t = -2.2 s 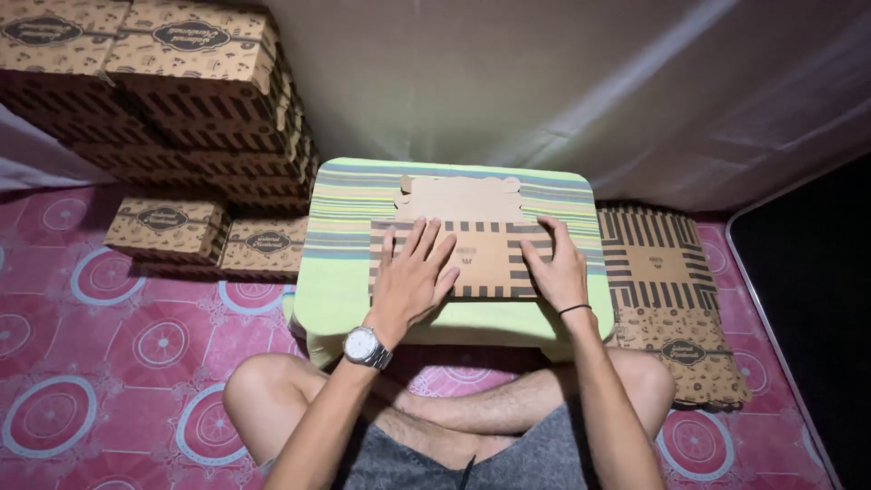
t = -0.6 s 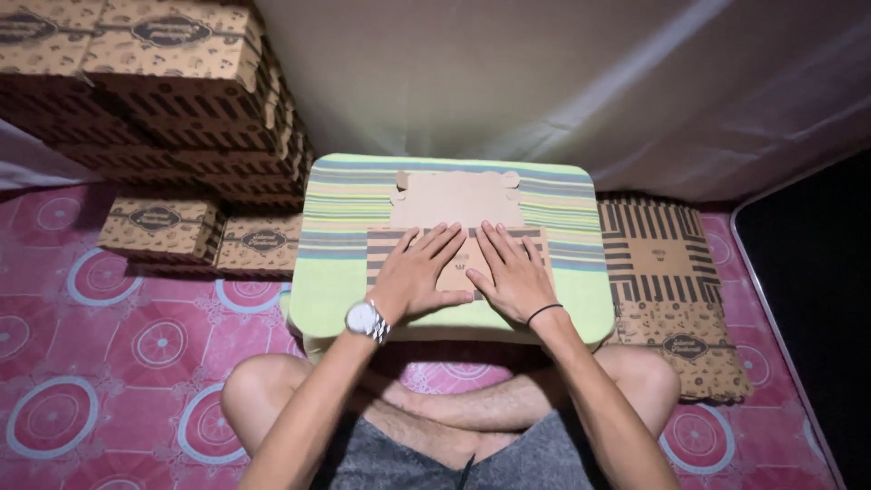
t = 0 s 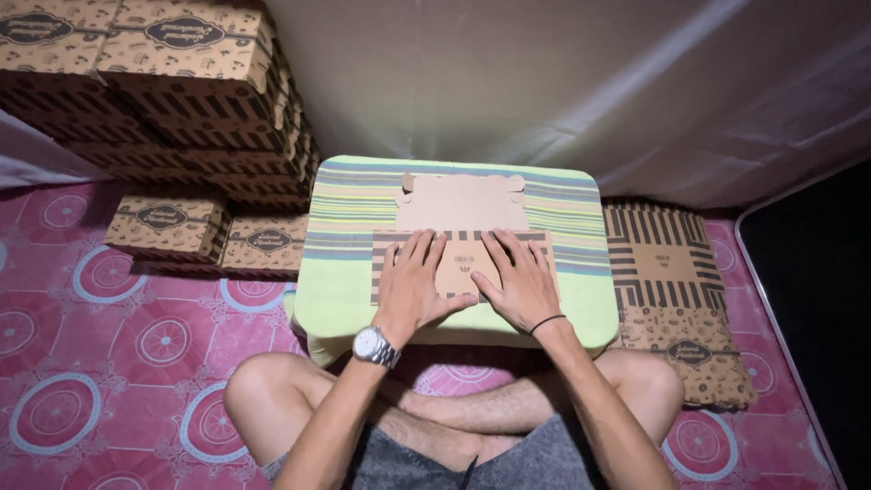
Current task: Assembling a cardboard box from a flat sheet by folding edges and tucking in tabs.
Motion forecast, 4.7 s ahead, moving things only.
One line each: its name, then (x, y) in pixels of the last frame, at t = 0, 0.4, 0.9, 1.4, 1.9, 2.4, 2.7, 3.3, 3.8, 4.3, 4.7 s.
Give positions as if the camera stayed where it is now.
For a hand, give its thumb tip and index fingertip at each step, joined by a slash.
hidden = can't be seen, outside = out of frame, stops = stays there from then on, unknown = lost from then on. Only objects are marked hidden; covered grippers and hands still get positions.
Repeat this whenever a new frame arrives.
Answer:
left hand: (480, 299)/(443, 237) (469, 299)/(458, 249) (472, 277)/(469, 281) (439, 280)/(445, 279) (406, 276)/(410, 274) (410, 276)/(415, 277) (435, 273)/(434, 281) (460, 277)/(460, 283) (475, 281)/(476, 287) (491, 291)/(486, 301) (494, 293)/(489, 301)
right hand: (474, 275)/(484, 235) (483, 296)/(483, 260) (505, 282)/(495, 281) (507, 281)/(498, 281) (532, 281)/(519, 281) (551, 288)/(534, 282) (540, 282)/(525, 287) (513, 287)/(504, 285) (502, 288)/(493, 286) (503, 291)/(495, 283) (528, 302)/(511, 290)

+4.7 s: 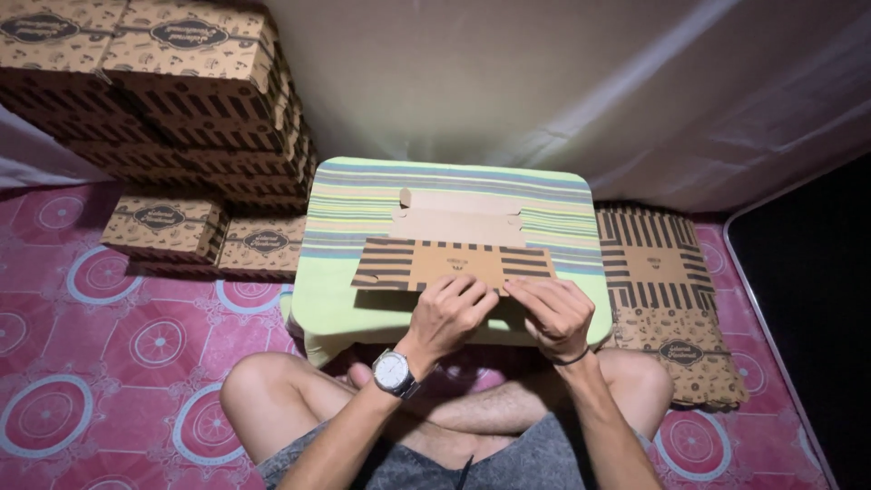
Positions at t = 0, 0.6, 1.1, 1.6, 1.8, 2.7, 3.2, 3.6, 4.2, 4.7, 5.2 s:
printed brown cardboard box sheet: (457, 249) (469, 244) (475, 242) (479, 239) (478, 240) (452, 242) (460, 241) (463, 244) (463, 262) (491, 260) (461, 263)
left hand: (491, 289)/(486, 298) (433, 272)/(439, 275) (422, 281)/(422, 277) (391, 274)/(398, 275) (396, 275)/(399, 274) (458, 279)/(454, 287) (447, 275)/(452, 277) (445, 273)/(446, 279) (436, 271)/(428, 283) (437, 263)/(444, 241) (389, 268)/(352, 226)
right hand: (524, 299)/(508, 287) (548, 298)/(534, 288) (543, 285)/(531, 275) (548, 280)/(536, 277) (545, 279)/(533, 278) (477, 291)/(469, 286) (506, 281)/(490, 281) (502, 289)/(490, 286) (515, 298)/(538, 256) (516, 316)/(515, 291) (554, 287)/(557, 266)

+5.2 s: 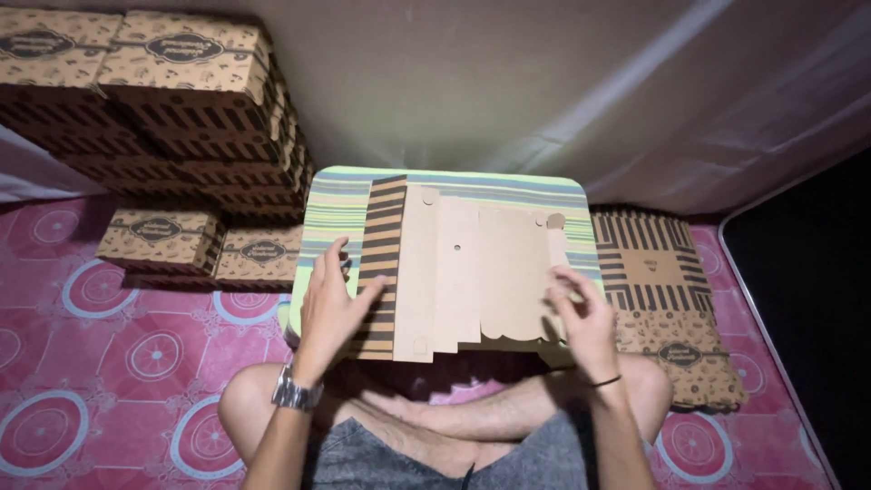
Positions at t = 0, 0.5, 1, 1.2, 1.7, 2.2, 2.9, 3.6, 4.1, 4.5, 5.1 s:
printed brown cardboard box sheet: (456, 269) (470, 261) (455, 274) (450, 271) (445, 258) (449, 257) (448, 249) (448, 249) (443, 248) (452, 248) (448, 239)
left hand: (383, 276)/(346, 235) (362, 258)/(373, 205) (444, 277)/(456, 262) (437, 432)/(463, 353) (412, 352)/(413, 339) (424, 359)/(437, 344) (454, 332)/(457, 325) (446, 330)/(449, 337) (459, 322)/(464, 330) (422, 321)/(426, 324) (401, 307)/(405, 306)
right hand: (549, 292)/(552, 270) (581, 295)/(610, 265) (510, 383)/(561, 330) (498, 403)/(522, 342) (518, 355)/(524, 353) (521, 346)/(536, 362) (505, 336)/(487, 323) (483, 336)/(475, 326) (498, 343)/(491, 325) (520, 332)/(508, 332) (518, 316)/(524, 302)

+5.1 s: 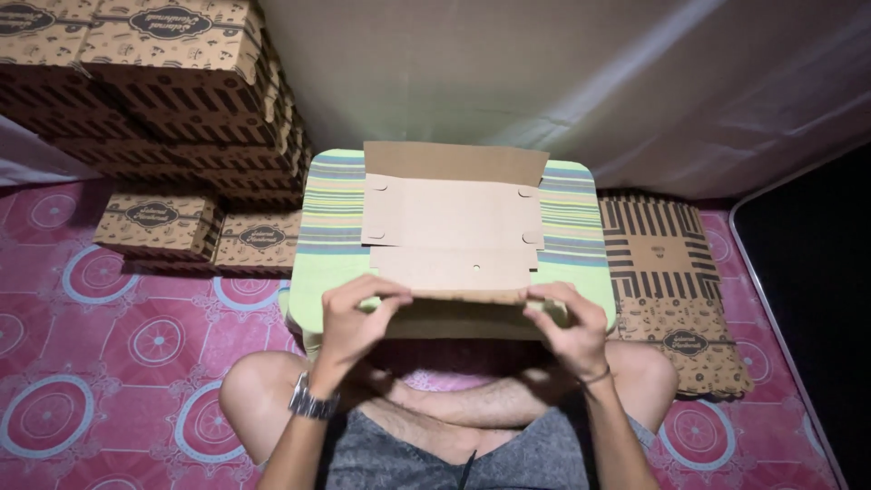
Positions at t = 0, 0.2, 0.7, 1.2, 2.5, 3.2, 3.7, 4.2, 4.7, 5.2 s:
left hand: (404, 298)/(408, 298) (418, 251)/(400, 221) (448, 241)/(445, 221) (458, 259)/(448, 226) (463, 295)/(457, 246) (472, 278)/(471, 283) (444, 271)/(446, 273) (448, 279)/(452, 278) (413, 286)/(426, 279) (435, 282)/(439, 280)
right hand: (524, 308)/(530, 294) (522, 247)/(524, 232) (502, 219)/(504, 213) (465, 260)/(461, 228) (466, 287)/(468, 248) (493, 286)/(490, 289) (481, 280)/(473, 280) (492, 279)/(486, 278) (525, 292)/(512, 285) (494, 280)/(488, 273)

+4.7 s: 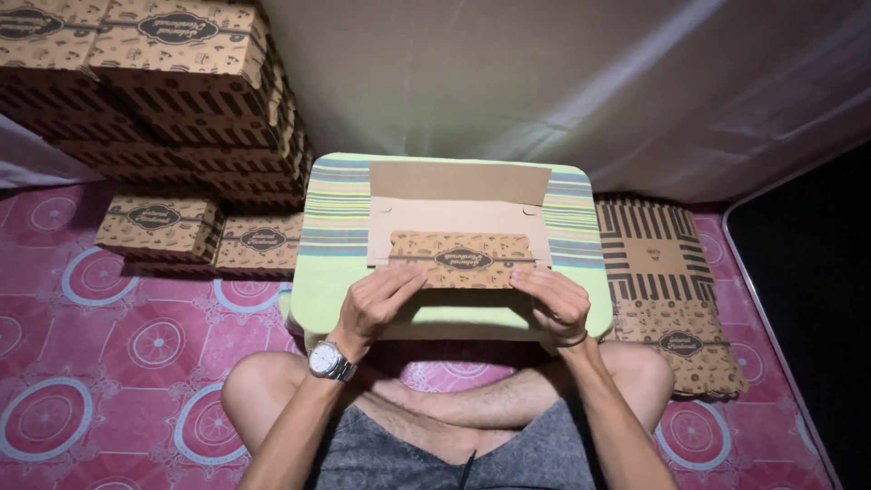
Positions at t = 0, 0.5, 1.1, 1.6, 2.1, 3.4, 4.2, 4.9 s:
printed brown cardboard box sheet: (460, 229) (458, 227) (450, 225) (452, 226) (451, 225) (451, 234) (456, 269) (485, 285)
left hand: (413, 281)/(426, 275) (434, 278)/(439, 277) (450, 256)/(456, 246) (430, 269)/(442, 242) (424, 290)/(444, 248) (407, 314)/(404, 284) (377, 354)/(369, 355) (351, 293)/(346, 260)
right hand: (522, 288)/(510, 281) (492, 277)/(486, 270) (483, 260)/(466, 249) (487, 272)/(464, 246) (494, 279)/(465, 249) (536, 300)/(541, 284) (554, 337)/(521, 294) (434, 367)/(423, 354)

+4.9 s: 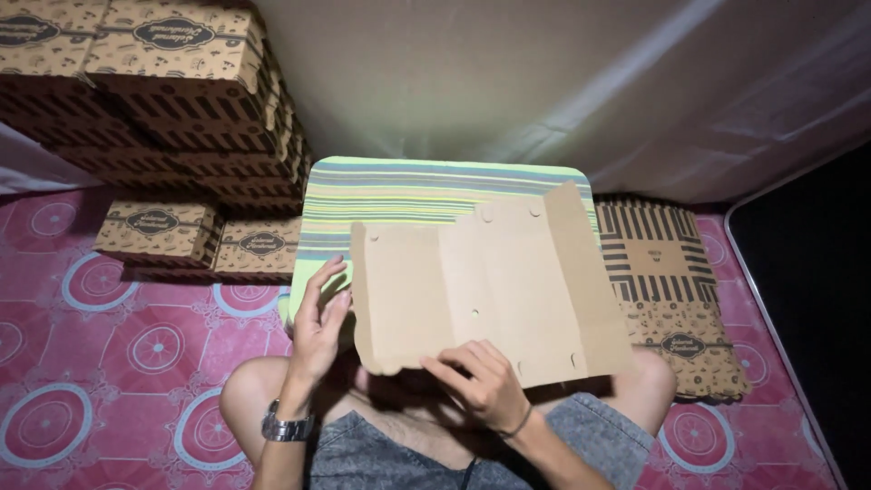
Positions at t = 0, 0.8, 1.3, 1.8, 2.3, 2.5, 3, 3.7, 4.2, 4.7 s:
printed brown cardboard box sheet: (483, 289) (455, 270) (459, 253) (456, 253) (454, 251) (450, 250) (418, 257) (410, 255) (418, 251) (427, 254)
left hand: (348, 299)/(343, 265) (443, 381)/(443, 326) (465, 293)/(461, 282) (498, 313)/(496, 291) (495, 304)/(495, 292) (503, 303)/(501, 290) (487, 299)/(484, 304) (492, 303)/(502, 305) (502, 313)/(510, 310) (457, 297)/(470, 294)
right hand: (433, 372)/(422, 359) (547, 368)/(538, 351) (551, 305)/(553, 298) (541, 299)/(545, 292) (551, 325)/(552, 309) (564, 313)/(554, 307) (531, 310)/(522, 307) (538, 304)/(528, 309) (563, 304)/(546, 308) (519, 309)/(516, 307)

